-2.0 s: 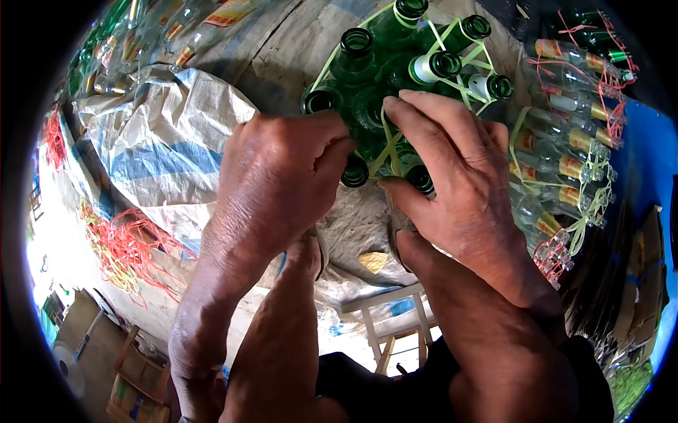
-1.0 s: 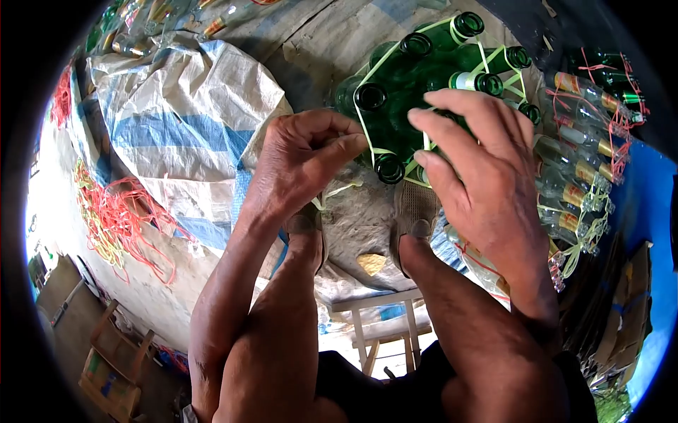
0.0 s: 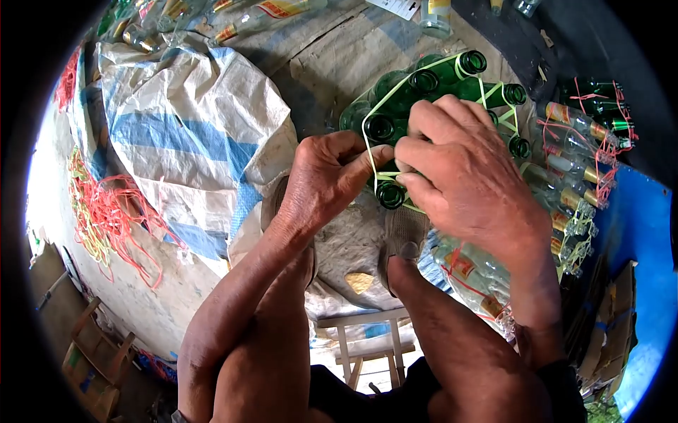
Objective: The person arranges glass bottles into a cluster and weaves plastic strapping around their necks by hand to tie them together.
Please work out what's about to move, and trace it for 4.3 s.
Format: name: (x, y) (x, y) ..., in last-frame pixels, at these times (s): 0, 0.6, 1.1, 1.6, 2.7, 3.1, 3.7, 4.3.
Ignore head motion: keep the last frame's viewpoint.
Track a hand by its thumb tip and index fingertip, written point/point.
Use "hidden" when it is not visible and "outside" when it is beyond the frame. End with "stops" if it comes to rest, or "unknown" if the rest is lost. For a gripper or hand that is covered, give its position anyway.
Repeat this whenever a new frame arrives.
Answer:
pale green plastic strapping: (386, 169) (411, 168) (409, 164) (399, 159) (389, 154) (409, 156) (389, 152) (383, 154)
left hand: (387, 152)/(361, 171) (384, 162)/(376, 165) (381, 162)/(379, 162) (367, 157)/(366, 160) (346, 151)/(345, 153) (405, 121)/(396, 120) (389, 100)/(383, 98) (358, 108)/(356, 110)
right hand: (415, 170)/(420, 164) (470, 186)/(475, 181) (469, 145)/(473, 139) (465, 140)/(461, 134) (430, 204)/(444, 140) (433, 197)/(447, 143) (432, 204)/(444, 140) (430, 201)/(449, 138)

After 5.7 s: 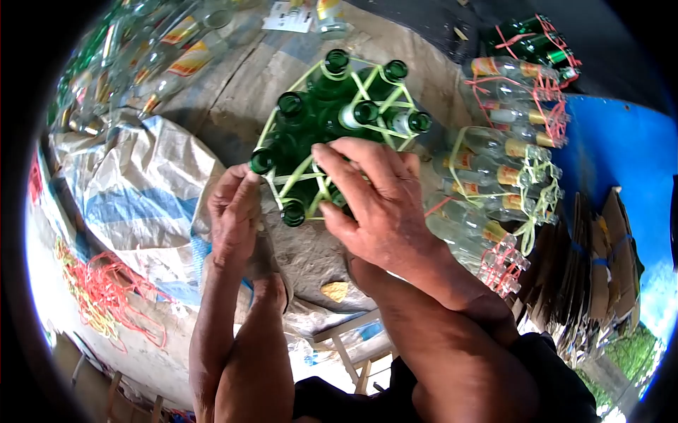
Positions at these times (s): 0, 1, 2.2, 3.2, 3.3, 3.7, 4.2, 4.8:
pale green plastic strapping: (278, 180) (267, 148) (274, 136) (271, 136) (271, 139) (267, 141) (267, 140) (244, 139)
left hand: (251, 176)/(255, 174) (240, 163)/(245, 164) (276, 134)/(278, 129) (258, 128)/(262, 126) (254, 136)/(258, 131) (243, 146)/(246, 142) (234, 145)/(241, 142) (208, 131)/(210, 124)
right hand: (333, 202)/(322, 150) (330, 203)/(312, 150) (298, 154)/(284, 132) (295, 153)/(289, 142) (297, 154)/(291, 146) (293, 155)/(278, 139) (283, 152)/(269, 135) (258, 144)/(256, 132)

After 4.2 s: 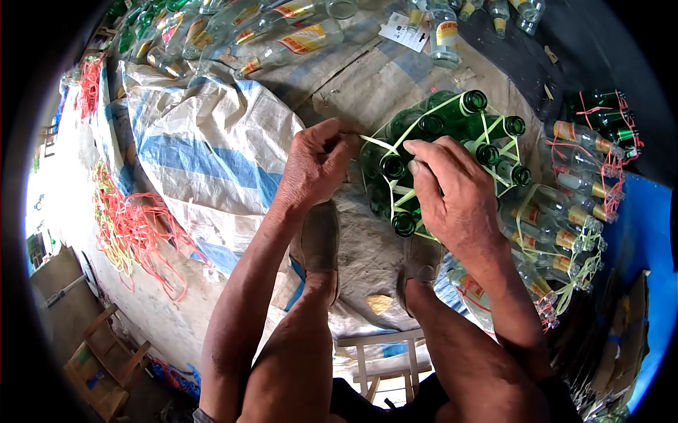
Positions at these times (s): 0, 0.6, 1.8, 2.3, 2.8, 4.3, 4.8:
pale green plastic strapping: (388, 147) (386, 140) (423, 121) (426, 121) (442, 116) (400, 182) (394, 147)
left hand: (355, 140)/(359, 139) (348, 118)/(350, 112) (374, 152)/(409, 115) (365, 143)/(381, 125) (362, 144)/(365, 148) (362, 164)/(361, 160) (365, 165)/(370, 155)
right hand: (418, 166)/(412, 146) (402, 152)/(403, 140) (387, 148)/(397, 155) (391, 148)/(409, 159) (390, 146)/(403, 159) outside outside

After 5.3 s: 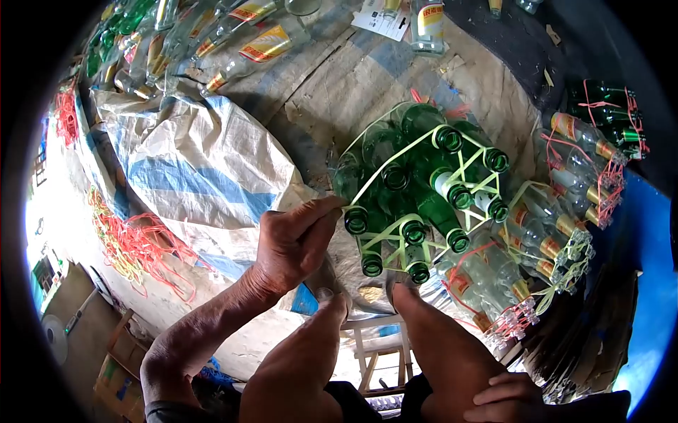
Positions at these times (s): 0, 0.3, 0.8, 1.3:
pale green plastic strapping: (353, 203) (356, 199) (365, 192) (362, 193)
left hand: (328, 215)/(340, 200) (325, 214)/(339, 201) (332, 197)/(341, 195) (335, 190)/(336, 189)

